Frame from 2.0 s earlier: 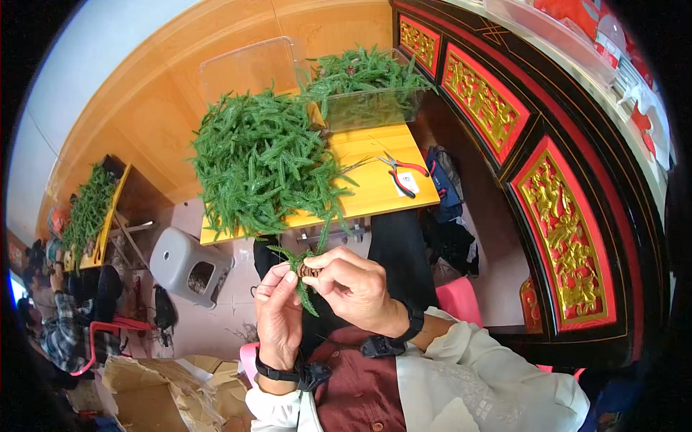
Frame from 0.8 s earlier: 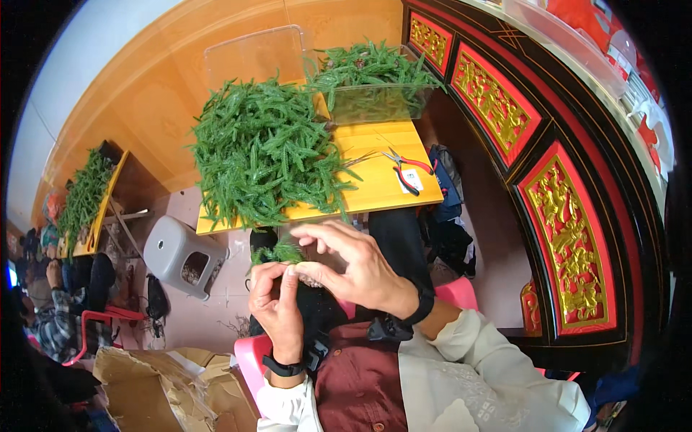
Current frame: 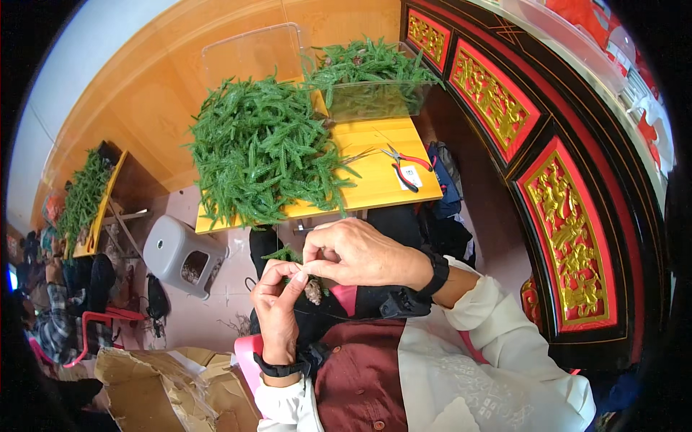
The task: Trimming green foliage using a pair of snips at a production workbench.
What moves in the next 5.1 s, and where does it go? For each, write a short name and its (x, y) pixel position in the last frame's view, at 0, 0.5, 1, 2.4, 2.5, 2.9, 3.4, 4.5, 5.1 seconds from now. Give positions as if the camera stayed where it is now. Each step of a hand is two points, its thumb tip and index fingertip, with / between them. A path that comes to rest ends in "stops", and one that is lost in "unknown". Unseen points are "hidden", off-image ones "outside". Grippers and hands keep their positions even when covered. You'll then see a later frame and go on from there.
green fir sprig with pine cone: (303, 273) (310, 299) (312, 291) (326, 282) (324, 268) (308, 263) (303, 273) (287, 270) (297, 293)
red-handled snips: (401, 162) (401, 162) (401, 162) (401, 162) (401, 162) (402, 157) (344, 225) (317, 256) (320, 251)
left hand: (306, 277)/(301, 273) (307, 294)/(308, 288) (307, 281)/(306, 279) (316, 268)/(317, 270) (312, 268)/(313, 271) (297, 262)/(296, 266) (288, 270)/(292, 272) (287, 269)/(285, 263) (275, 274)/(281, 267)
right hand: (313, 267)/(315, 262) (310, 295)/(308, 290) (317, 275)/(294, 265) (320, 257)/(330, 249) (328, 239)/(335, 232) (403, 172)/(410, 158) (357, 238)/(343, 223) (336, 266)/(336, 253) (342, 261)/(332, 244)

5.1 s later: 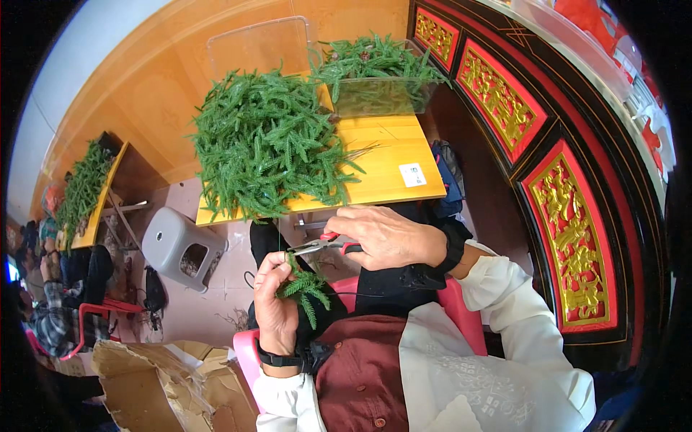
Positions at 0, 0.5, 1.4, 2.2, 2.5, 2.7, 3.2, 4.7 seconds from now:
green fir sprig with pine cone: (303, 285) (295, 282) (290, 274) (300, 276) (301, 285) (297, 289) (283, 286) (285, 286)
red-handled snips: (328, 243) (319, 250) (315, 263) (319, 252) (303, 259) (288, 269) (298, 277) (301, 277)
left hand: (281, 266)/(287, 259) (281, 266)/(279, 263) (279, 262)/(278, 260) (281, 254)/(283, 255) (285, 262)/(289, 261) (285, 264)/(289, 260) (266, 269)/(268, 266) (269, 273)/(269, 272)
right hand: (350, 253)/(340, 236) (346, 256)/(331, 238) (327, 279)/(338, 268) (333, 261)/(338, 248) (324, 249)/(329, 244) (323, 252)/(326, 249) (325, 287)/(328, 267) (327, 291)/(331, 277)

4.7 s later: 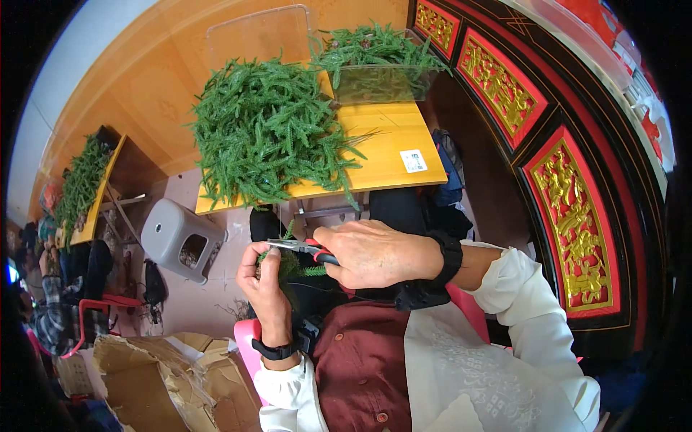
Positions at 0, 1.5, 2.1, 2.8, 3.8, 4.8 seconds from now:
green fir sprig with pine cone: (290, 265) (304, 172) (333, 48) hidden hidden hidden
red-handled snips: (309, 248) (325, 204) (352, 114) (376, 4) (404, 128) (408, 130)
left hand: (273, 252)/(273, 250) (302, 160)/(299, 150) (298, 95)/(277, 78) (267, 101)/(258, 92) (385, 103)/(381, 96) (381, 77)/(375, 77)
right hand: (333, 268)/(337, 254) (351, 163)/(349, 154) (364, 50)/(364, 48) outside (414, 96)/(426, 86) (419, 91)/(422, 84)

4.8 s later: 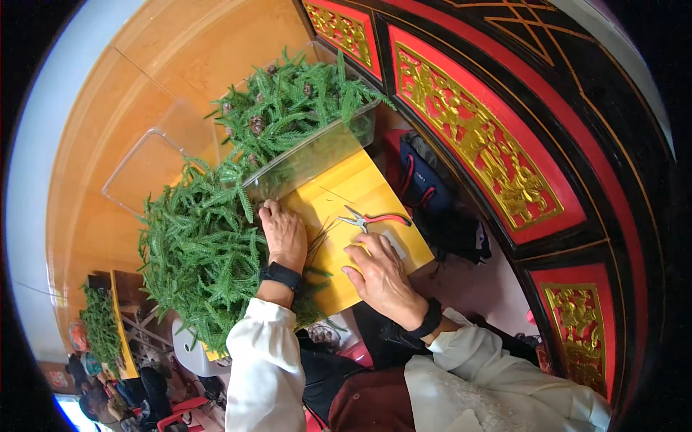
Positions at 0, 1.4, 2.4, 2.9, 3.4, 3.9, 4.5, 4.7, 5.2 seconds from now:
small brown pine cone: hidden (309, 244) (351, 251) (338, 273) (321, 310) (315, 327) (301, 325) (292, 338) (275, 363)
left hand: (293, 220)/(286, 218) (276, 231)/(275, 229) (327, 257)/(327, 255) (329, 297)/(305, 269) (298, 315)/(303, 309) (291, 323)/(296, 322) (291, 326)/(290, 325) (280, 336)/(282, 338) (264, 361)/(264, 363)
right hand: (350, 269)/(351, 252) (347, 274)/(347, 256) (353, 260)/(353, 233) (341, 283)/(335, 267) (326, 317)/(321, 307) (320, 328)/(321, 328) (308, 331)/(305, 328) (302, 341)/(298, 337) (279, 369)/(276, 361)

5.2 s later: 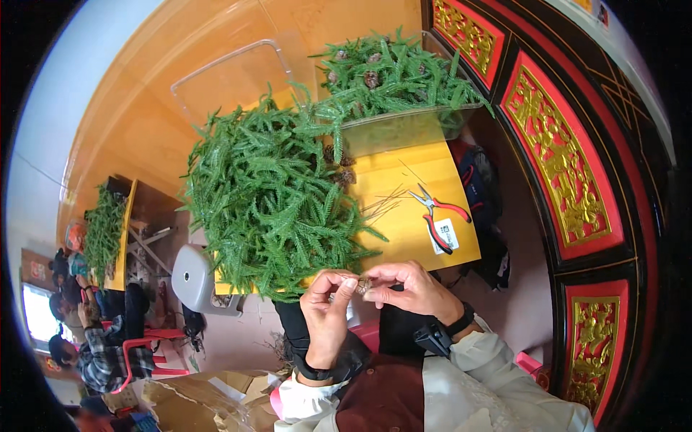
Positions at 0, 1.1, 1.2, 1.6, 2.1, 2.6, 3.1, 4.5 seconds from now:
small brown pine cone: (364, 285) (367, 278) (368, 276) (371, 275) (399, 305) (404, 289) (339, 335) outside
green fir sprig: hidden (135, 218) (134, 229) (210, 277) (316, 286) (309, 299) (257, 343) hidden
left hand: (353, 282)/(352, 284) (150, 254)/(147, 233) (152, 268)/(153, 242) (203, 300)/(204, 273) (292, 305)/(308, 302) (298, 322)/(293, 313) (257, 367)/(248, 357) outside
right hand: (369, 292)/(365, 285) (365, 289)/(356, 280) (365, 288)/(355, 277) (368, 285)/(359, 270) (402, 323)/(390, 307) (406, 304)/(391, 289) (343, 345)/(330, 331) outside

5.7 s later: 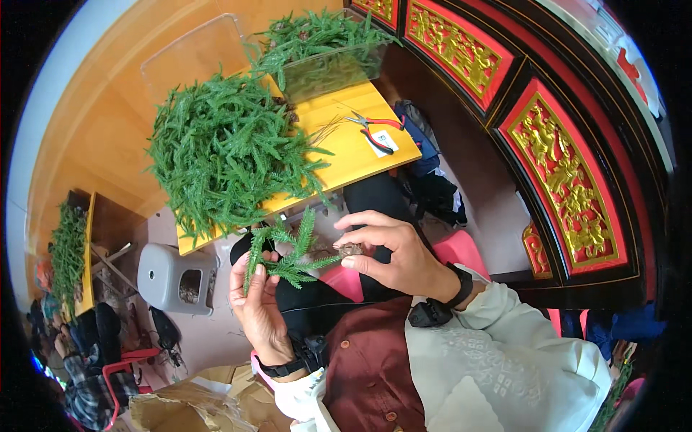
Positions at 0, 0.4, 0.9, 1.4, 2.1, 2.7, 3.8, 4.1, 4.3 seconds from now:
small brown pine cone: (350, 251) (355, 265) (332, 274) (333, 263) (319, 281) (314, 264) (311, 270) (314, 271) (318, 276)
green fir sprig: (285, 251) (292, 254) (291, 250) (307, 248) (292, 246) (291, 248) (292, 253) (299, 246) (311, 241)
left hand: (258, 266)/(250, 253) (266, 268)/(256, 257) (273, 269)/(261, 264) (273, 282)/(261, 257) (289, 270)/(277, 258) (283, 274)/(276, 264) (277, 273)/(281, 269) (283, 273)/(286, 269) (291, 273)/(296, 272)
right hand: (351, 263)/(343, 246) (353, 276)/(341, 258) (333, 287)/(322, 269) (339, 274)/(329, 258) (321, 290)/(310, 273) (311, 273)/(311, 261) (310, 282)/(311, 260) (310, 280)/(313, 264) (317, 283)/(321, 273)

